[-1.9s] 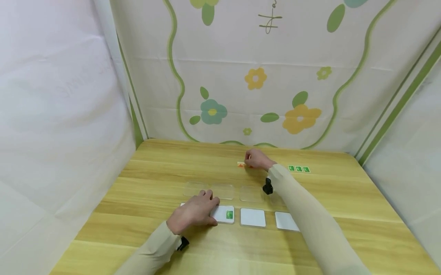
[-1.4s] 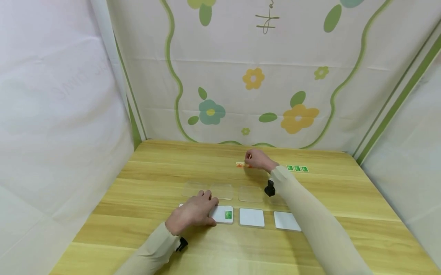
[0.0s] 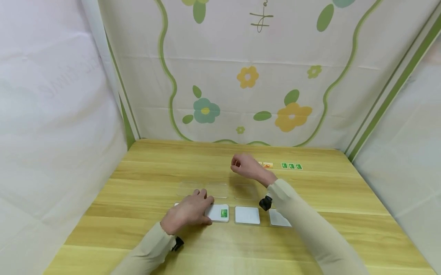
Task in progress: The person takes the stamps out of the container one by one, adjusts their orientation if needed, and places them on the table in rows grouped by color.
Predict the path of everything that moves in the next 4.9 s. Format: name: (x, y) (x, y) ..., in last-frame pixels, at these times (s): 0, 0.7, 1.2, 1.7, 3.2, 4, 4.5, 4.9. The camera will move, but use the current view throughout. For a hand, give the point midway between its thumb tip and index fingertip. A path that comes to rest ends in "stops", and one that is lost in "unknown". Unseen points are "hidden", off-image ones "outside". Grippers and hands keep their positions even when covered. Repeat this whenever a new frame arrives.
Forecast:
right hand: (232, 168) (228, 179) (226, 191) (224, 203) (224, 214) (224, 213) stops

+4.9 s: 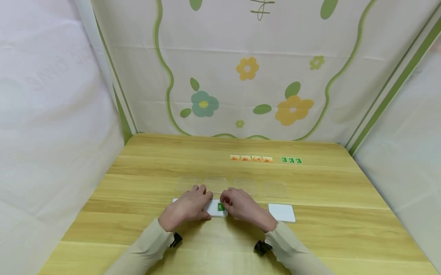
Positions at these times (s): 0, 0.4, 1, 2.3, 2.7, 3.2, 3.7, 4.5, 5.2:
green stamp: (221, 207) (222, 204) (234, 192) (265, 175) (275, 169) (283, 165) (292, 161) (301, 159) (305, 160)
right hand: (222, 206) (223, 204) (235, 191) (266, 173) (276, 166) (285, 162) (292, 157) (302, 155) (307, 156)

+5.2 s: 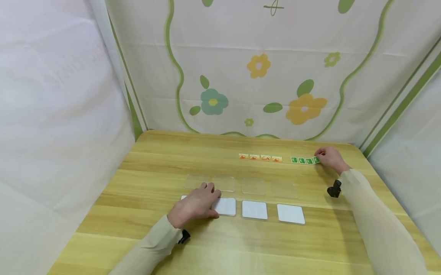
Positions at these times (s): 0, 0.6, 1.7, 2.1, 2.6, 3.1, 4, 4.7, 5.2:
left hand: (219, 209) (218, 209) (218, 209) (220, 208) (217, 203) (211, 198) (189, 205) stops
right hand: (319, 156) (320, 159) (320, 158) (323, 156) (314, 152) (300, 154) (278, 161) (240, 172) (211, 188)

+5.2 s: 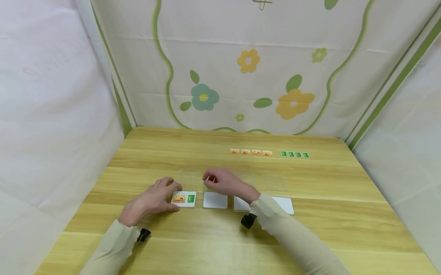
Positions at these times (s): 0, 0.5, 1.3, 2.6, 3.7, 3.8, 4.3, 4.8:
orange stamp: (179, 199) (179, 199) (177, 199) (177, 199) (186, 186) (187, 185) (195, 174) (206, 163)
right hand: (203, 183) (187, 193) (180, 200) (179, 201) (188, 186) (190, 184) (198, 173) (209, 162)

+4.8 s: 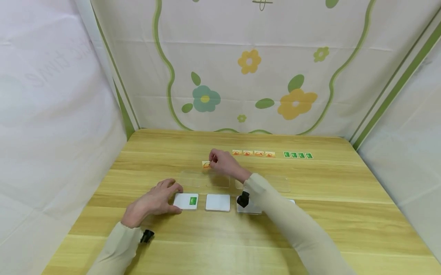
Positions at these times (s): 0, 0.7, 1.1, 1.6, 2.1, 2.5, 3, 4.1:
orange stamp: (207, 165) (217, 158) (221, 154) (224, 152) (226, 151) (226, 152) (225, 153) hidden
right hand: (211, 164) (221, 156) (225, 153) (228, 150) (231, 150) (230, 150) (229, 151) (217, 155)

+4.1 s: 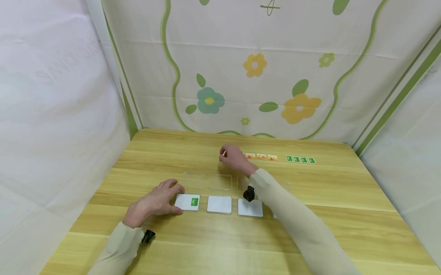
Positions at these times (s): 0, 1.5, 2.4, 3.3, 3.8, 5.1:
green stamp: (194, 202) (194, 202) (194, 202) (192, 203) (196, 196) (246, 170)
right hand: (220, 157) (197, 191) (195, 203) (193, 202) (197, 196) (247, 166)

